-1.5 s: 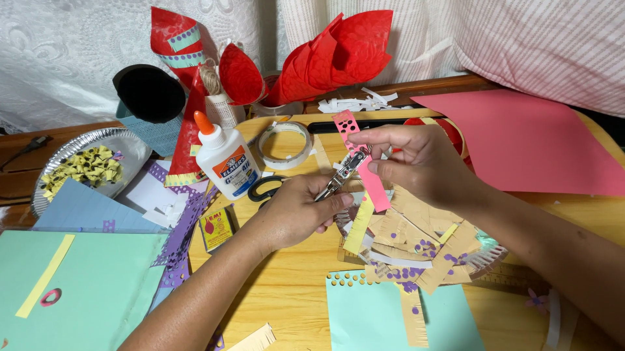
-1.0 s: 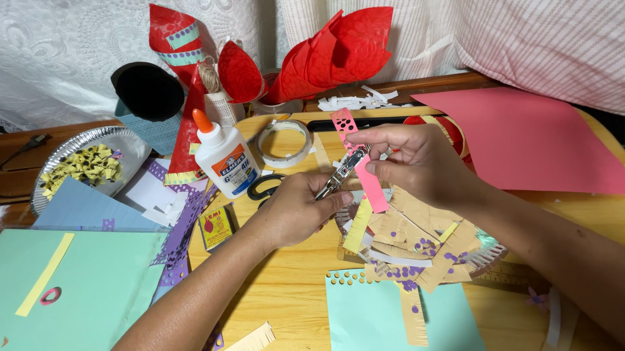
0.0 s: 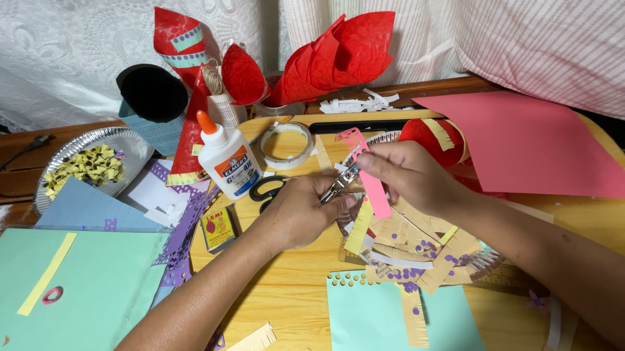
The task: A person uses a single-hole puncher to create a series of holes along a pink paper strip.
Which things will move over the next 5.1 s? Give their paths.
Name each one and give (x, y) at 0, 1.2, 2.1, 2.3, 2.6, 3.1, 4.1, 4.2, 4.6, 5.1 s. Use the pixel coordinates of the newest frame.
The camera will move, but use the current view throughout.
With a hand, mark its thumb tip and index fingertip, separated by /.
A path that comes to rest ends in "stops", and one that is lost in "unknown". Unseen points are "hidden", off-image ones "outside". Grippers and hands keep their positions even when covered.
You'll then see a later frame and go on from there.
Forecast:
pink paper strip with punched holes: (367, 170) (373, 173) (371, 172) (368, 168) (365, 160) (367, 156) (366, 158) (366, 159) (364, 159) (361, 156)
right hand: (363, 157)/(367, 183) (370, 157)/(376, 181) (361, 159)/(364, 185) (362, 168)/(368, 187) (364, 168)/(371, 178) (368, 161)/(363, 166) (361, 163)/(359, 152) stops

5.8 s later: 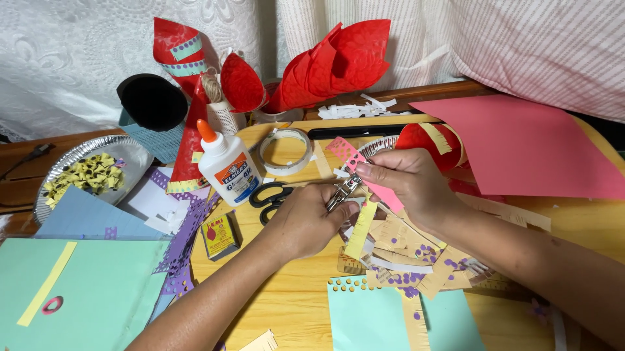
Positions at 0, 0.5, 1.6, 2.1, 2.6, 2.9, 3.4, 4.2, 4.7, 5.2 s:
metal single-hole puncher: (343, 191) (342, 192) (342, 193) (335, 182) (331, 179) (333, 181) (333, 183) (341, 191) stops
pink paper strip with punched holes: (366, 174) (366, 174) (365, 173) (357, 164) (358, 157) (361, 156) (361, 157) (370, 170) stops
left hand: (355, 204)/(343, 221) (355, 204)/(341, 222) (357, 202)/(341, 221) (354, 196)/(340, 217) (341, 200)/(337, 215) (343, 203)/(339, 216) (345, 203)/(338, 219) (359, 202)/(343, 220) stops
right hand: (364, 168)/(362, 176) (365, 168)/(364, 178) (362, 167)/(360, 175) (352, 175)/(349, 180) (356, 172)/(358, 181) (358, 169)/(359, 176) (358, 174)/(359, 178) (365, 160)/(362, 158) (358, 169)/(357, 180) (360, 169)/(359, 179)

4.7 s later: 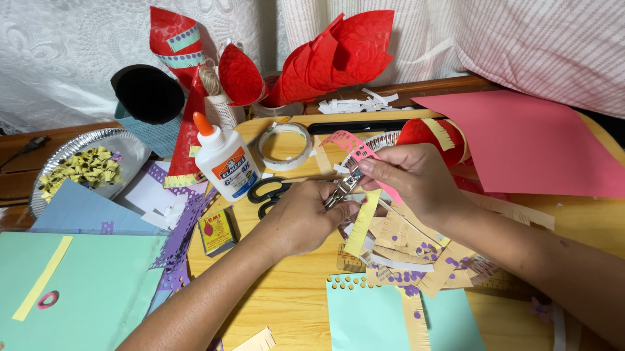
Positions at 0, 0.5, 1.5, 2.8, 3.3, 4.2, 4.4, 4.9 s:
metal single-hole puncher: (343, 188) (344, 189) (336, 178) (324, 180) (329, 184) (338, 182) (340, 188) (344, 193)
left hand: (360, 202)/(346, 220) (360, 201)/(347, 219) (351, 199)/(341, 218) (341, 202)/(338, 219) (345, 206)/(343, 222) (353, 204)/(340, 223) (359, 205)/(344, 225) (359, 207)/(365, 209)
right hand: (361, 164)/(359, 175) (363, 163)/(361, 174) (360, 166)/(358, 170) (376, 162)/(374, 163) (373, 164)/(376, 165) (369, 158)/(371, 165) (359, 159)/(358, 175) (363, 166)/(372, 186)

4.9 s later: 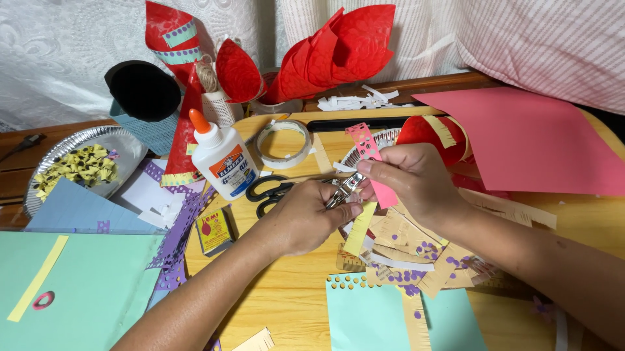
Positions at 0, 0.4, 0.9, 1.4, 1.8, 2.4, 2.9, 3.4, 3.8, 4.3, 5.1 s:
metal single-hole puncher: (344, 191) (343, 191) (342, 189) (341, 189) (337, 178) (335, 179) (331, 180) (331, 180) (337, 180) (338, 181) (341, 184)
left hand: (359, 206)/(365, 207) (359, 206)/(367, 203) (361, 206)/(362, 209) (358, 201)/(343, 220) (357, 198)/(342, 219) (355, 206)/(344, 221) (349, 205)/(343, 217) (347, 205)/(343, 214) (350, 209)/(343, 219) (353, 205)/(343, 222) (356, 207)/(343, 226)
right hand: (363, 163)/(372, 184) (358, 165)/(407, 178) (359, 165)/(403, 180) (370, 161)/(376, 181) (356, 163)/(357, 178) (359, 163)/(364, 170) (361, 167)/(370, 174) (361, 170)/(369, 174) (360, 173)/(368, 177) (358, 175)/(367, 178) (359, 149)/(355, 173)

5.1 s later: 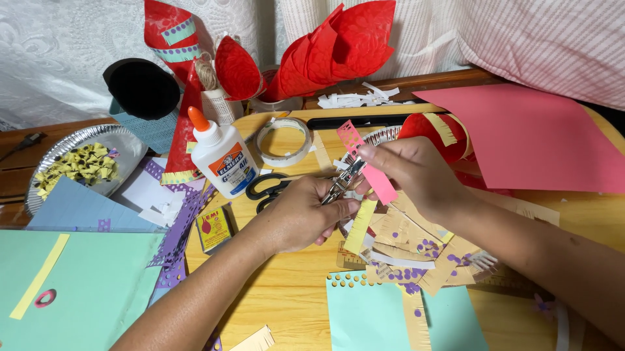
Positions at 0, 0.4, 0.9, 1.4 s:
right hand: (361, 147)/(356, 172) (364, 157)/(365, 181) (371, 158)/(374, 185) (364, 160)/(386, 188)

